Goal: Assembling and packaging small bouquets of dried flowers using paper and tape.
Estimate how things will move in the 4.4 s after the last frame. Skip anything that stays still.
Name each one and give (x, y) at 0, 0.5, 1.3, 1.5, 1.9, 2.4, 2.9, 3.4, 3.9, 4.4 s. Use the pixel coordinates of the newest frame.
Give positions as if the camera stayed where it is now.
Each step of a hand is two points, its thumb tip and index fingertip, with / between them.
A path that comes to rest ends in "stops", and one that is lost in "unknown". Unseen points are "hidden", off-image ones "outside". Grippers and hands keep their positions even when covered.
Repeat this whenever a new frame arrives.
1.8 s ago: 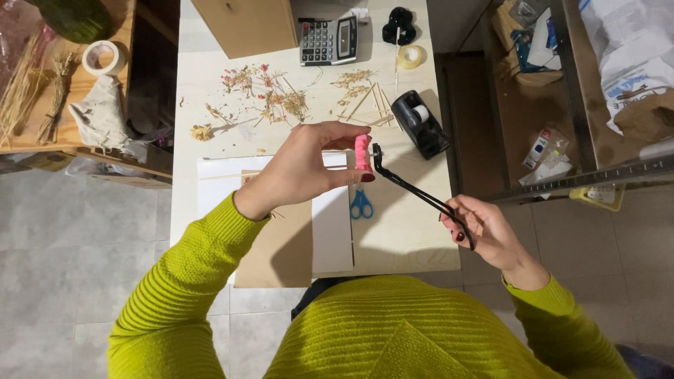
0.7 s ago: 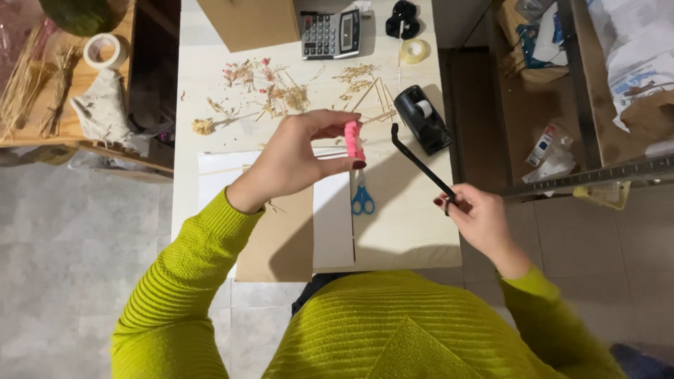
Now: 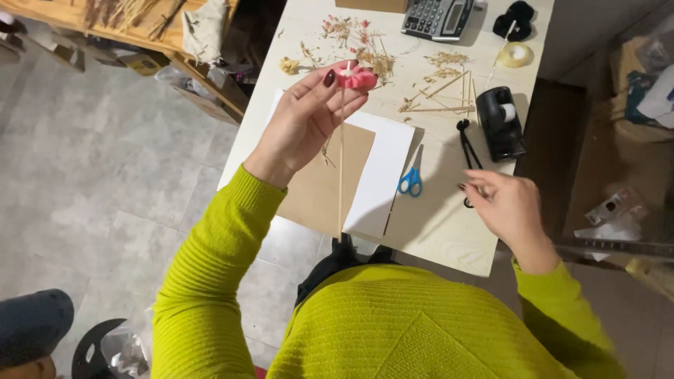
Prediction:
pink flower on a wooden stick: (354, 80) (333, 92) (361, 120) (358, 120) (355, 124) (356, 129) (353, 129) (354, 126) (357, 85) (311, 68)
black wick trimmer: (471, 160) (471, 160) (471, 160) (471, 160) (471, 160) (471, 160) (471, 160) (471, 160) (498, 142) (494, 163)
left hand: (328, 80)/(351, 63) (296, 86)/(361, 70) (309, 155)/(316, 144) (312, 159)/(319, 147) (316, 164)/(322, 150) (316, 167)/(322, 149) (316, 169)/(324, 152) (348, 167)/(354, 159) (383, 123)/(391, 122) (357, 81)/(363, 75)
right hand: (465, 189)/(467, 172) (344, 158)/(338, 152) (362, 159)/(363, 156) (360, 158)/(361, 156) (360, 159)/(360, 158) (361, 166)/(361, 163) (361, 165)/(363, 164) (366, 168)/(366, 162) (493, 179)/(504, 168) (494, 200)/(496, 192)

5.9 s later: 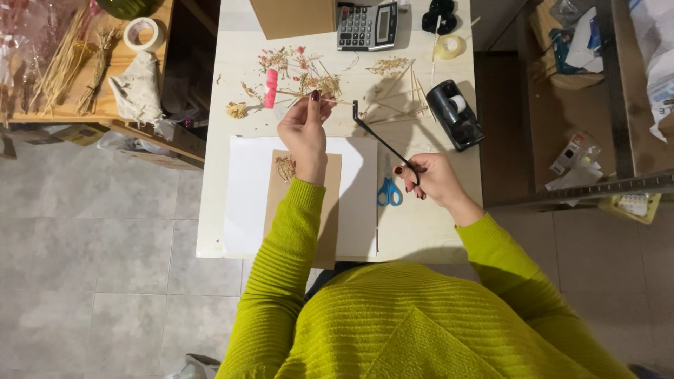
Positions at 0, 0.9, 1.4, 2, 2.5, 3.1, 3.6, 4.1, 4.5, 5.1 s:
pink flower on a wooden stick: (272, 89) (314, 141) (321, 190) (342, 151) (319, 157) (313, 153) (310, 152) (309, 153) (314, 158) (314, 158)
black wick trimmer: (385, 143) (442, 153) stops
left hand: (313, 97)/(320, 97) (334, 168)/(335, 171) (335, 203)/(333, 196) (302, 195)/(302, 190) (308, 202)/(307, 198) (311, 207)/(312, 192) (312, 205)/(313, 191) (314, 204)/(312, 192) (302, 203)/(301, 193) (293, 192)/(292, 179)
right hand: (400, 169)/(404, 179) (383, 188)/(380, 180) (350, 204)/(347, 193) (365, 208)/(364, 203) (358, 201)/(361, 199) (352, 197)/(354, 196) (353, 193)/(356, 193) (351, 194)/(356, 191) (349, 204)/(354, 201) (357, 205)/(369, 190)

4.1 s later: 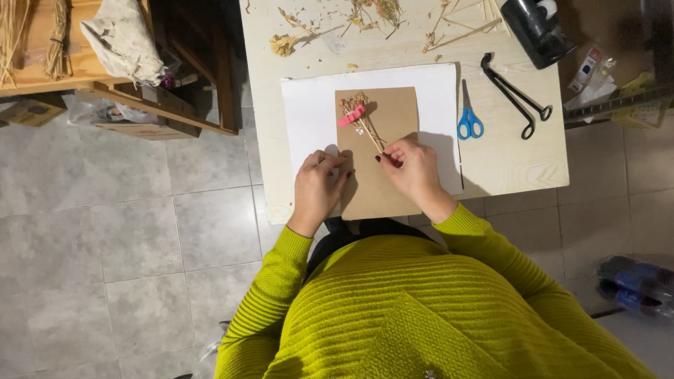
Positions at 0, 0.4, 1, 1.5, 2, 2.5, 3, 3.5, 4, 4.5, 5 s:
brown kraft paper sheet: (375, 154) (375, 154) (375, 154) (396, 162) (405, 168) (399, 173) (390, 176) (380, 184) (379, 185) (389, 184) (379, 183)
left hand: (346, 173)/(342, 160) (332, 174)/(328, 163) (320, 162)/(316, 148) (340, 139)/(359, 89) (350, 144)/(381, 93) (346, 148)/(373, 113) (347, 143)/(371, 120) (340, 146)/(371, 111) (348, 146)/(372, 116) (342, 144)/(368, 110) (327, 137)/(328, 120)
right hand: (382, 157)/(387, 153) (383, 169)/(389, 164) (394, 168)/(405, 150) (421, 119)/(426, 105) (402, 134)/(410, 124) (399, 147)/(411, 141) (379, 172)/(377, 159) (368, 169)/(361, 148) (363, 168)/(368, 143) (352, 148)/(372, 107) (349, 144)/(364, 103)

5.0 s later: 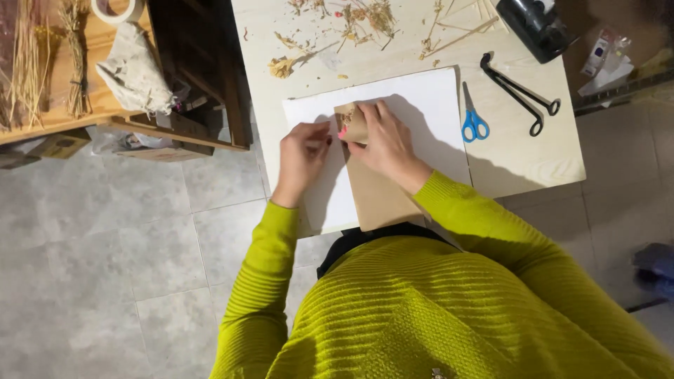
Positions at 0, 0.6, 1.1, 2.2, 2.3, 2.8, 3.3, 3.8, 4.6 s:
brown kraft paper sheet: (375, 179) (377, 180) (389, 150) stops
piece of clear tape: hidden hidden hidden (518, 43) (529, 56) (522, 82) (520, 121) (417, 139) (385, 161)
left hand: (327, 140)/(327, 123) (331, 140)/(331, 130) (329, 140)/(328, 130) (529, 77)/(525, 68) (524, 76)/(521, 63) (516, 73)/(529, 53) (547, 141)/(520, 106) (410, 149)/(407, 144) (376, 167)/(364, 172)
right hand: (349, 145)/(361, 105) (363, 153)/(364, 95) (420, 115)/(438, 72) (523, 41)/(519, 42) (534, 46)/(529, 48) (534, 76)/(535, 75) (538, 97)/(538, 88) (438, 132)/(436, 120) (395, 154)/(396, 152)

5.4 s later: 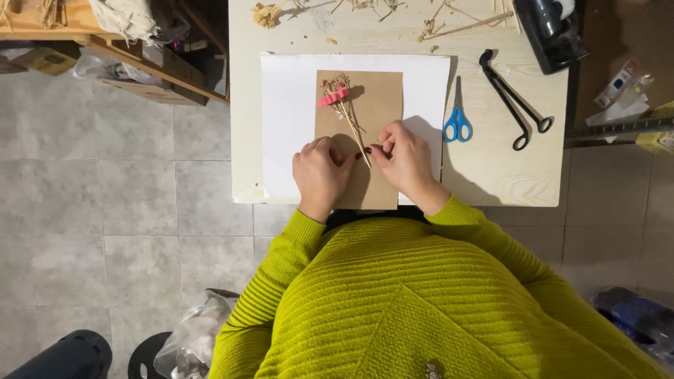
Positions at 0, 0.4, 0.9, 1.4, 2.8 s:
pink flower on a wooden stick: (334, 98) (334, 98) (334, 98) (349, 96) (345, 97)
brown kraft paper sheet: (359, 138) (359, 138) (359, 138) (359, 138) (369, 148)
left hand: (355, 156)/(337, 162) (350, 153)/(334, 158) (321, 144)/(314, 135) (333, 111)/(334, 97) (319, 107)/(334, 113)
right hand: (371, 148)/(384, 139) (372, 146)/(384, 135) (399, 122)/(401, 113) (365, 116)/(370, 112) (357, 121)/(359, 118)

